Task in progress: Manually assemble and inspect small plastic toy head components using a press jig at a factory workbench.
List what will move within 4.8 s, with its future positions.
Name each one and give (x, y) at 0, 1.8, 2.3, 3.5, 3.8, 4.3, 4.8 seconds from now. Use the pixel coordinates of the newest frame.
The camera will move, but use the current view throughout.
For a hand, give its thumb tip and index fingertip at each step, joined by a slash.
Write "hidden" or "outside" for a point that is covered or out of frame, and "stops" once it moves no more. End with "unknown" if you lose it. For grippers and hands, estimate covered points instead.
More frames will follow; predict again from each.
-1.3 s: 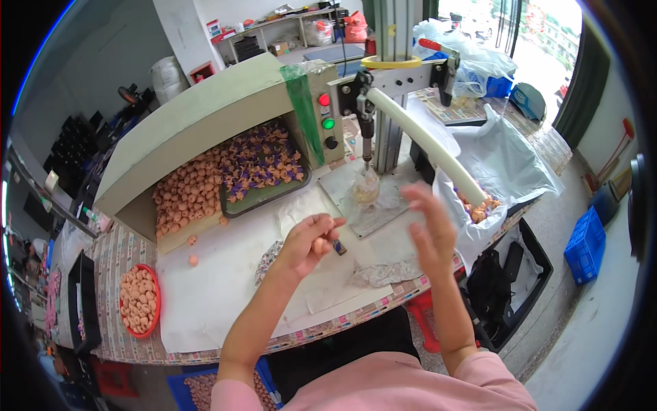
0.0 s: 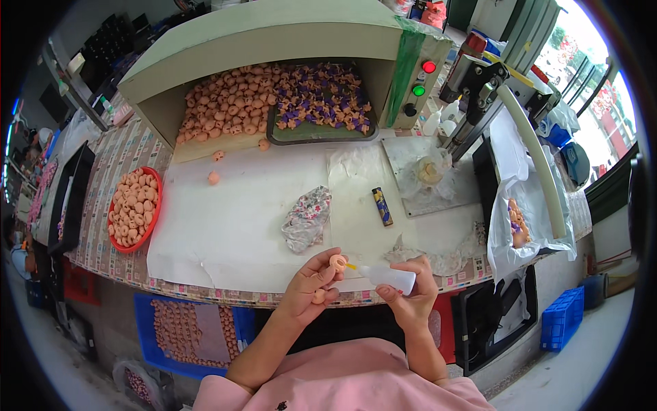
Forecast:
white glue bottle: (390, 278) (391, 286) (397, 278) (345, 224) stops
peach toy head: (338, 263) (344, 263) (343, 263) (283, 270) (311, 260) (349, 280) (354, 289)
purple and peach toy body: hidden hidden hidden (330, 115) (327, 248) (364, 283) (367, 292)
peach toy head: (318, 296) (326, 296) (324, 297) (266, 308) (291, 294) (325, 309) hidden
left hand: (331, 269)/(337, 252) (340, 274)/(340, 254) (337, 275)/(338, 253) (269, 273)/(285, 256) (297, 263)/(311, 247) (341, 281)/(351, 270) (352, 289)/(355, 283)
right hand: (375, 287)/(394, 268) (380, 293)/(399, 275) (387, 282)/(405, 270) (328, 126)/(330, 122) (333, 251)/(330, 235) (374, 289)/(366, 276) (381, 294)/(369, 286)

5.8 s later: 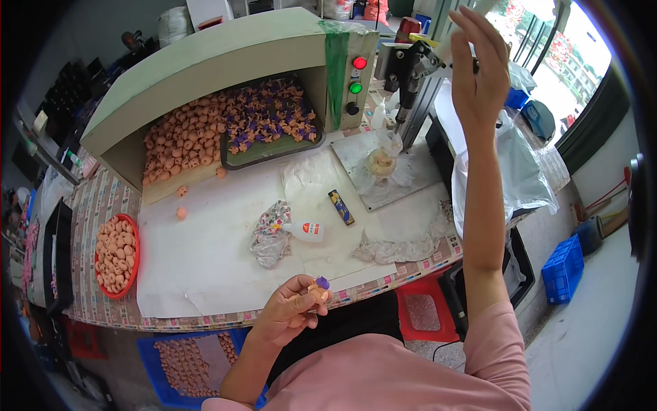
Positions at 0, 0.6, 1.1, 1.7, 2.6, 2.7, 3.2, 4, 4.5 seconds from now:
white glue bottle: (306, 230) (306, 230) (306, 230) hidden hidden hidden (318, 236) (333, 244) (344, 269)
white press lever: (467, 23) (380, 20) (380, 20) (380, 20) (509, 74) (501, 114) (472, 120) stops
assembled peach and purple toy: (382, 162) (387, 161) (506, 180) hidden hidden hidden hidden hidden hidden
peach toy head: (318, 295) (300, 284) (324, 253) (396, 161) (395, 164) (396, 167) hidden hidden hidden
purple and peach toy body: (321, 284) (295, 273) (314, 243) (391, 152) (389, 160) (390, 162) hidden hidden hidden
peach toy head: hidden hidden hidden hidden hidden hidden (328, 230) (269, 272) (278, 267)
peach toy head: hidden (282, 315) (301, 288) hidden hidden hidden hidden (262, 302) (270, 299)
left hand: (308, 295)/(314, 285) (289, 286)/(297, 272) (323, 254)/(325, 243) (402, 163)/(393, 160) (399, 171)/(391, 159) (397, 173)/(389, 163) (322, 224)/(331, 219) (257, 271)/(268, 261) (268, 269)/(277, 257)
right hand: (454, 36)/(451, 18) (388, 168)/(391, 154) (495, 180)/(502, 172) (501, 200)/(502, 193) (554, 54)/(532, 32) (562, 128)/(543, 112) (358, 234)/(361, 214) (320, 255)/(322, 241) (318, 275)/(328, 261)

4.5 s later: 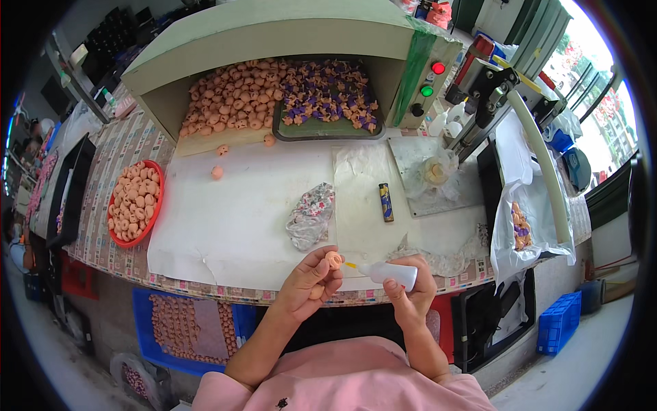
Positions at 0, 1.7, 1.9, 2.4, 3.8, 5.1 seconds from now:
white glue bottle: (392, 274) (389, 282) (390, 281) (384, 260) (348, 218) (348, 218)
peach toy head: (333, 260) (339, 259) (339, 260) (333, 261) (294, 258) (362, 287)
purple and peach toy body: hidden hidden hidden hidden (327, 182) (373, 286)
peach toy head: (316, 292) (320, 292) (320, 293) (313, 294) (280, 294) hidden
left hand: (322, 260)/(332, 249) (334, 271)/(333, 250) (334, 272)/(334, 250) (323, 267)/(328, 249) (283, 260)/(298, 248) (356, 291)/(359, 280)
right hand: (382, 280)/(393, 267) (382, 285)/(394, 270) (385, 281)/(397, 270) (378, 264)/(391, 252) (329, 183)/(326, 174) (375, 293)/(374, 278)

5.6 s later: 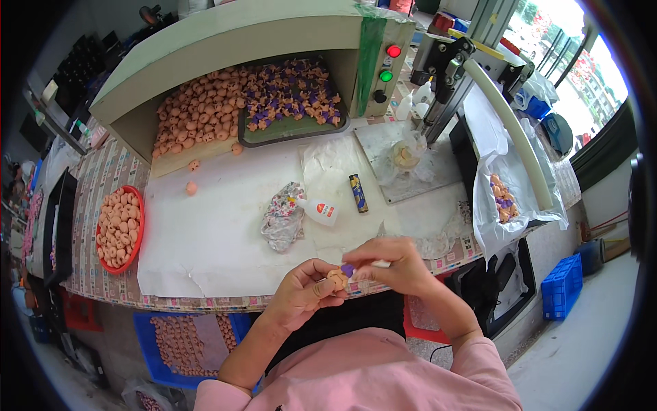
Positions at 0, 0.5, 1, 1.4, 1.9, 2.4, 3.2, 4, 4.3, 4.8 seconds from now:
white glue bottle: (320, 212) (320, 212) (320, 212) (320, 212) hidden hidden hidden (336, 221) (378, 258) (368, 270)
white press lever: (513, 128) (451, 4) (439, 12) (439, 12) (439, 12) (439, 12) (521, 132) (512, 122) stops
purple and peach toy body: hidden (436, 148) (428, 161) hidden hidden hidden hidden hidden hidden hidden
peach toy head: (337, 279) (347, 279) (349, 265) (364, 236) (431, 153) (427, 155) (426, 153) hidden hidden hidden
purple and peach toy body: (346, 271) (343, 265) (336, 253) (341, 223) (422, 143) (416, 151) hidden hidden hidden hidden
peach toy head: hidden (320, 308) (318, 298) (325, 270) hidden hidden hidden (276, 258) (299, 260) (309, 260)
left hand: (328, 280)/(333, 271) (330, 280)/(342, 266) (332, 271)/(338, 256) (347, 238)/(346, 223) (431, 157)/(421, 153) (428, 163)/(423, 149) (382, 154)/(380, 150) (268, 262)/(276, 242) (291, 264)/(300, 245) (302, 264)/(309, 248)
right hand: (361, 265)/(356, 249) (511, 14)/(506, 3) (423, 162)/(430, 148) (529, 193)/(535, 180) (505, 208)/(505, 198) (514, 92)/(527, 74) (547, 209)/(544, 172) (328, 235)/(336, 213) (355, 268)/(366, 249) (347, 281)/(363, 259)

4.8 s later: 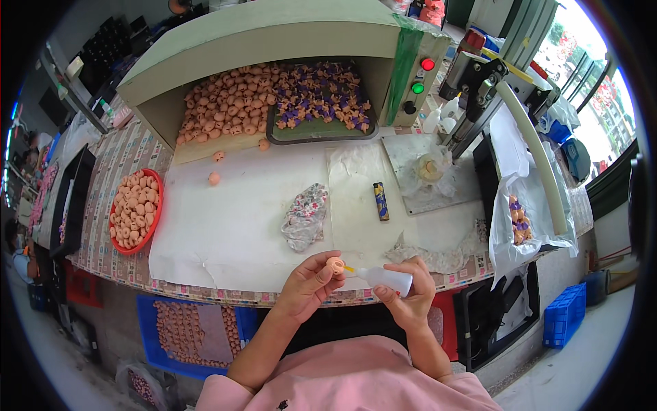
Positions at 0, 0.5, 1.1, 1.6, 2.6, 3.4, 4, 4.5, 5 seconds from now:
white glue bottle: (388, 279) (384, 277) (392, 285) (392, 286) (333, 221) (343, 216) stops
peach toy head: (335, 265) (332, 265) (338, 264) (341, 262) (298, 268) (265, 262) (356, 275) (368, 283) (374, 279)
purple and peach toy body: hidden hidden hidden hidden hidden (321, 173) (361, 277) (370, 284) (376, 276)
left hand: (327, 268)/(335, 253) (327, 267)/(336, 254) (332, 273)/(336, 255) (335, 275)/(337, 255) (289, 275)/(302, 256) (267, 267)/(286, 252) (342, 277)/(353, 268) (357, 282)/(362, 278) (359, 276)/(365, 271)
right hand: (372, 289)/(389, 269) (369, 283)/(383, 265) (378, 289)/(394, 272) (380, 288)/(394, 272) (329, 222)/(333, 204) (321, 183)/(321, 174) (372, 283)/(365, 273) (383, 284)/(374, 283) (390, 276)/(384, 264)

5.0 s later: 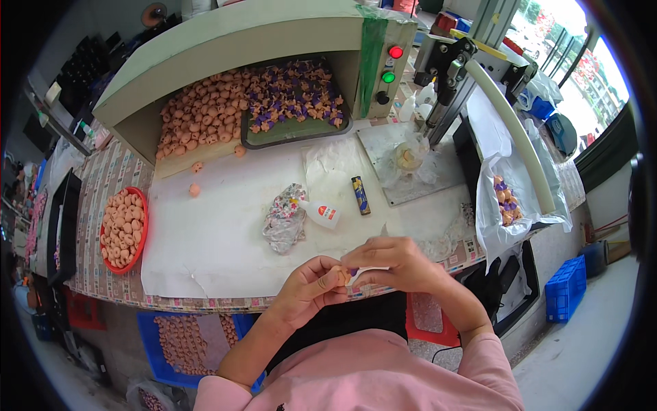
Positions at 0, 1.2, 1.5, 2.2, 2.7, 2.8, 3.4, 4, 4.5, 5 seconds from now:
white press lever: (516, 132) (516, 132) (516, 132) (516, 132) (443, 12) outside (517, 130) stops
peach toy head: hidden (438, 170) (508, 191) hidden hidden hidden hidden hidden hidden hidden
purple and peach toy body: hidden (448, 174) (516, 196) hidden hidden hidden hidden hidden hidden hidden
peach toy head: (340, 276) (327, 276) (339, 256) (418, 161) (421, 161) (418, 160) (406, 156) stops
purple and peach toy body: (350, 272) (332, 265) (345, 247) (419, 155) (423, 156) (418, 155) hidden hidden hidden hidden
handful of peach toy heads: (197, 167) (197, 167) (197, 167) (197, 167) (197, 167) (197, 167) (197, 167) (230, 151) (227, 180) (279, 259)
left hand: (333, 273)/(340, 267) (322, 280)/(332, 266) (350, 262)/(352, 248) (431, 161)/(423, 153) (428, 166)/(422, 153) (426, 167)/(420, 154) (326, 158)/(323, 137) (236, 159)/(221, 142) (216, 170)/(225, 171) (249, 248)/(257, 233)
right hand: (364, 271)/(356, 259) (444, 178)/(449, 164) (509, 200)/(517, 192) (497, 221)/(502, 209) (483, 28)/(497, 8) (485, 12)/outside (517, 226)/(515, 196) (382, 274)/(376, 271) (367, 256)/(364, 247) (321, 234)/(324, 209)

